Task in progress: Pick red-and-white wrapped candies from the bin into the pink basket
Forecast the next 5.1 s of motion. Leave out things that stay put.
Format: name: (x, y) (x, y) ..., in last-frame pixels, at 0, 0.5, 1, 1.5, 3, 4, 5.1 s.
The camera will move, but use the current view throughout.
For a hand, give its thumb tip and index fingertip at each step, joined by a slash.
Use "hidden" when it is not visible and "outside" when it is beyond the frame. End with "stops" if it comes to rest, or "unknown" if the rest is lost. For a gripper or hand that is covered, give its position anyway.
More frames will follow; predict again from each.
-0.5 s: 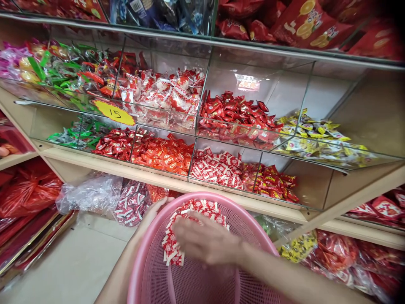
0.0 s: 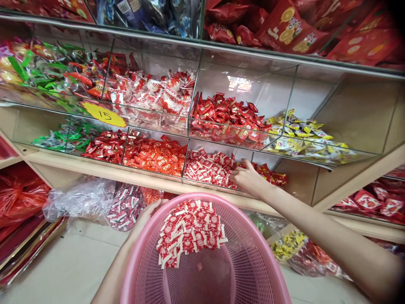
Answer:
right hand: (239, 179)/(238, 184) (234, 178)/(233, 179) (233, 184)/(231, 179) (226, 185)/(230, 184) (217, 184)/(225, 184) (218, 191)/(226, 183) (226, 187)/(229, 184)

